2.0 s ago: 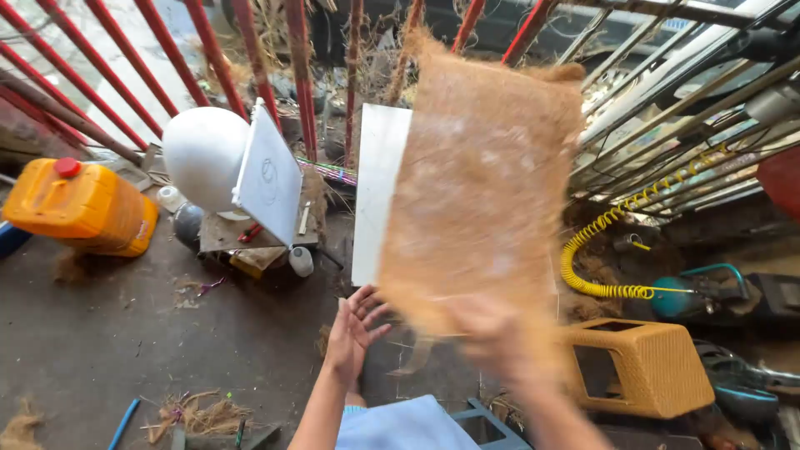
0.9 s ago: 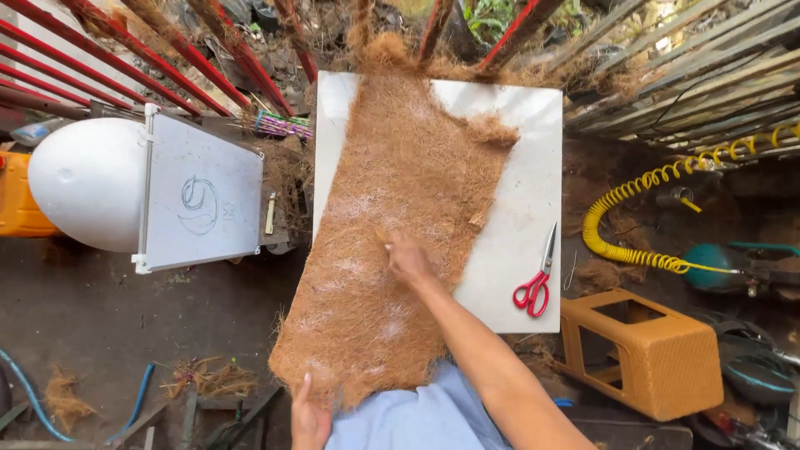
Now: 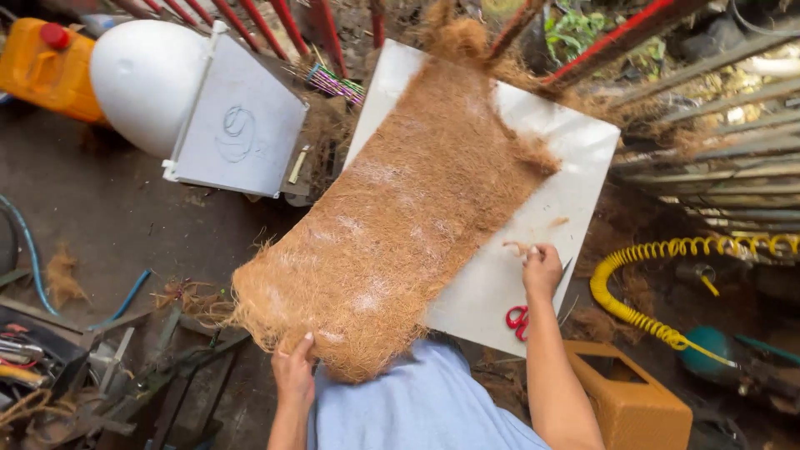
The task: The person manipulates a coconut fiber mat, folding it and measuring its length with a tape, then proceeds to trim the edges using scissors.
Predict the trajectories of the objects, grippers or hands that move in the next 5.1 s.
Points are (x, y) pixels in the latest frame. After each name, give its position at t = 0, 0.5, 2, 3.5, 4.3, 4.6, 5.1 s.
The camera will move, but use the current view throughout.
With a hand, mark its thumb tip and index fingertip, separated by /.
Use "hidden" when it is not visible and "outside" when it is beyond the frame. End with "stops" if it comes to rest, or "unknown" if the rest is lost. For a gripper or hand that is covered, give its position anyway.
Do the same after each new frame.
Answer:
brown coconut fiber mat: (398, 219) (279, 252) (474, 236) (397, 229) (403, 234) (393, 227) (371, 227)
left hand: (312, 336)/(298, 324) (216, 349)/(196, 322) (418, 331)/(431, 328) (327, 264)/(309, 230) (360, 260)/(328, 233) (366, 266)/(332, 235) (353, 287)/(318, 254)
right hand: (534, 249)/(532, 248) (399, 326)/(394, 284) (538, 325)/(543, 320) (398, 296)/(399, 290) (464, 279)/(466, 277) (437, 276)/(445, 265) (393, 297)/(404, 271)

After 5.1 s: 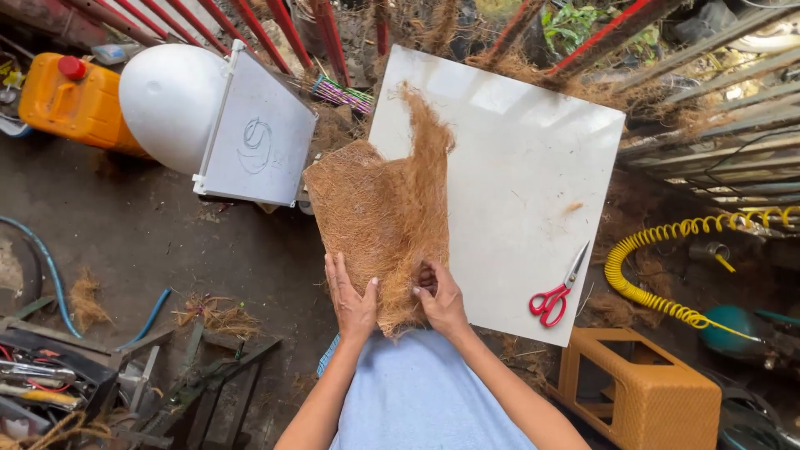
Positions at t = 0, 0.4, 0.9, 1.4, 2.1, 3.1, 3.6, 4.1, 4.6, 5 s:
left hand: (374, 281)/(339, 251) (365, 294)/(325, 275) (356, 289)/(332, 286) (357, 295)/(334, 295) (395, 305)/(386, 304) (396, 302)/(391, 299) (396, 302)/(387, 299) (397, 306)/(389, 303) (394, 311)/(385, 303) (392, 316)/(385, 308)
right hand: (414, 288)/(422, 263) (407, 278)/(431, 237) (405, 285)/(432, 238) (398, 278)/(422, 237) (402, 277)/(425, 236) (406, 257)/(404, 229) (406, 256)/(403, 227) (405, 257)/(400, 226) (403, 261)/(398, 231) (400, 264)/(399, 231)

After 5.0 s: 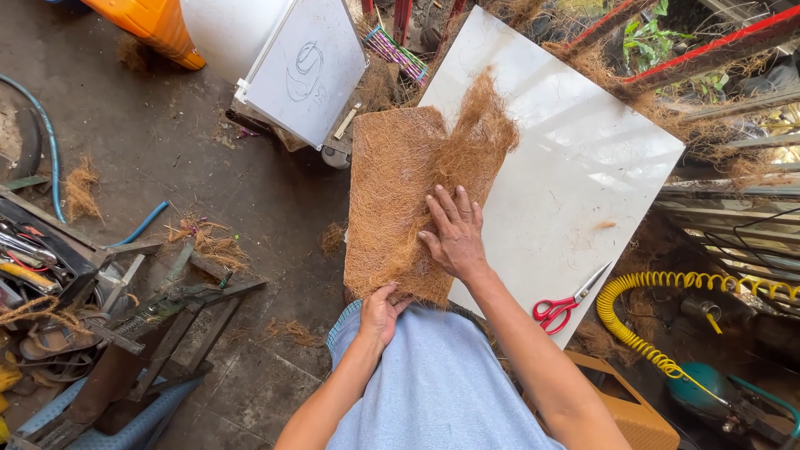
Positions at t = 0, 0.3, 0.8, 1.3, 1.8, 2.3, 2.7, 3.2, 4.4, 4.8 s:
brown coconut fiber mat: (416, 198) (417, 198) (416, 203) (401, 206) (392, 232) (494, 215) (493, 218) (485, 220) (506, 220) (479, 218)
left hand: (396, 283)/(391, 273) (401, 285)/(397, 278) (364, 249)/(365, 247) (345, 255)/(346, 252) (332, 253)/(321, 241) (415, 223)/(413, 210) (416, 225)/(413, 217) (407, 232)/(407, 221) (403, 241)/(404, 217) (393, 237)/(382, 221)
right hand: (422, 232)/(430, 199) (441, 186)/(443, 160) (490, 210)/(494, 203) (470, 146)/(482, 119) (450, 223)/(454, 210) (568, 214)/(571, 205) (558, 209)/(561, 206) (555, 293)/(544, 278) (585, 259)/(588, 258) (545, 253)/(547, 251)

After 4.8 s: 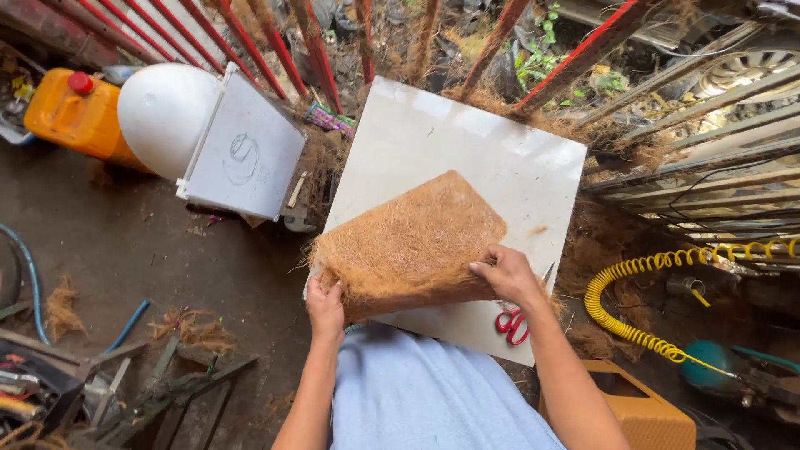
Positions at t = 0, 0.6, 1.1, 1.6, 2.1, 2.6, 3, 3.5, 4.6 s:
brown coconut fiber mat: (412, 250) (407, 259) (408, 257) (406, 255) (407, 254) (404, 254) (409, 252) (406, 255) (402, 192)
left hand: (341, 284)/(330, 272) (344, 285)/(334, 273) (355, 281)/(343, 273) (346, 279)/(338, 273) (341, 281)/(331, 274) (345, 274)/(337, 276) (348, 272)/(333, 270) (347, 269)/(332, 268) (348, 238)/(335, 214)
right hand: (475, 268)/(478, 266) (462, 274)/(467, 271) (461, 270)/(467, 267) (532, 248)/(537, 246) (482, 282)/(497, 228) (470, 253)/(481, 211) (456, 215)/(473, 183) (440, 198)/(423, 182) (485, 211)/(473, 207)

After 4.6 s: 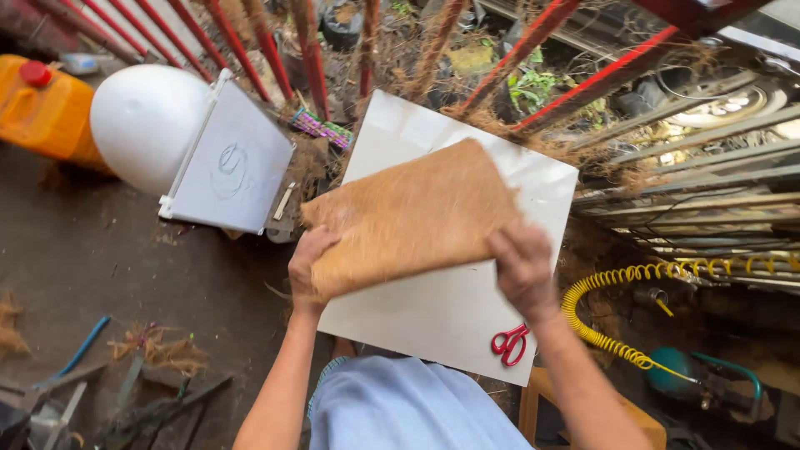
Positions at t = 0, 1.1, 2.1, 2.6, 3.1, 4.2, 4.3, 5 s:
brown coconut fiber mat: (410, 219) (405, 251) (434, 299) (420, 307) (431, 283) (441, 266) (441, 268) (433, 244)
left hand: (350, 263)/(336, 238) (353, 323)/(315, 301) (429, 258)/(387, 222) (380, 270)/(362, 239) (413, 232)/(394, 203) (417, 222)/(396, 209) (416, 215)/(401, 212) (361, 223)/(356, 222)
right hand: (499, 244)/(487, 239) (486, 270)/(486, 254) (496, 254)/(489, 245) (496, 250)/(489, 243) (493, 220)/(486, 218) (461, 178)/(449, 174) (445, 177)/(435, 172) (454, 229)/(464, 205)

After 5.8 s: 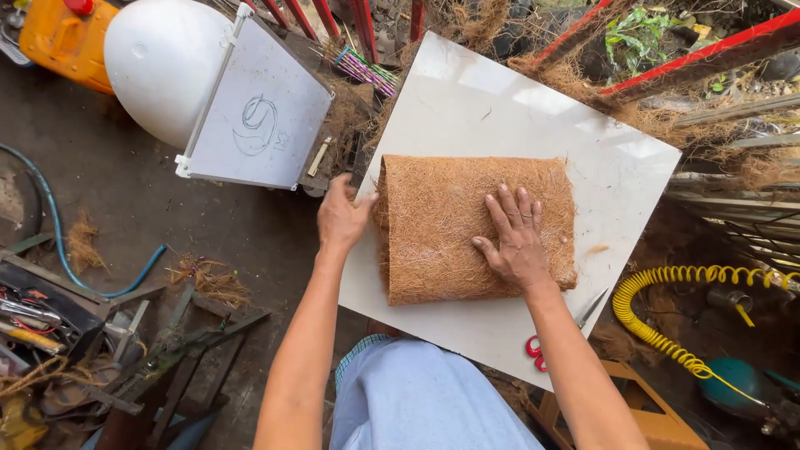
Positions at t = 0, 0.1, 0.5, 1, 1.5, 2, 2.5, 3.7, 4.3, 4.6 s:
brown coconut fiber mat: (475, 230) (475, 231) (463, 227) (455, 235) (448, 237) (450, 243) (445, 243) (449, 241) (441, 240) (442, 238)
left hand: (373, 197)/(349, 178) (386, 194)/(373, 171) (370, 202)/(369, 195) (361, 210)/(351, 190) (362, 208)/(367, 194) (362, 235)/(361, 226) (383, 274)/(366, 256) (361, 253)/(364, 257) (351, 259)/(360, 254) (357, 261)/(361, 257)
right hand: (470, 241)/(485, 198) (471, 243)/(484, 201) (496, 224)/(531, 188) (536, 236)/(543, 216) (519, 219)/(521, 206) (437, 180)/(449, 152) (365, 222)/(370, 221) (336, 240)/(332, 209) (369, 271)/(361, 238) (368, 262)/(362, 230)

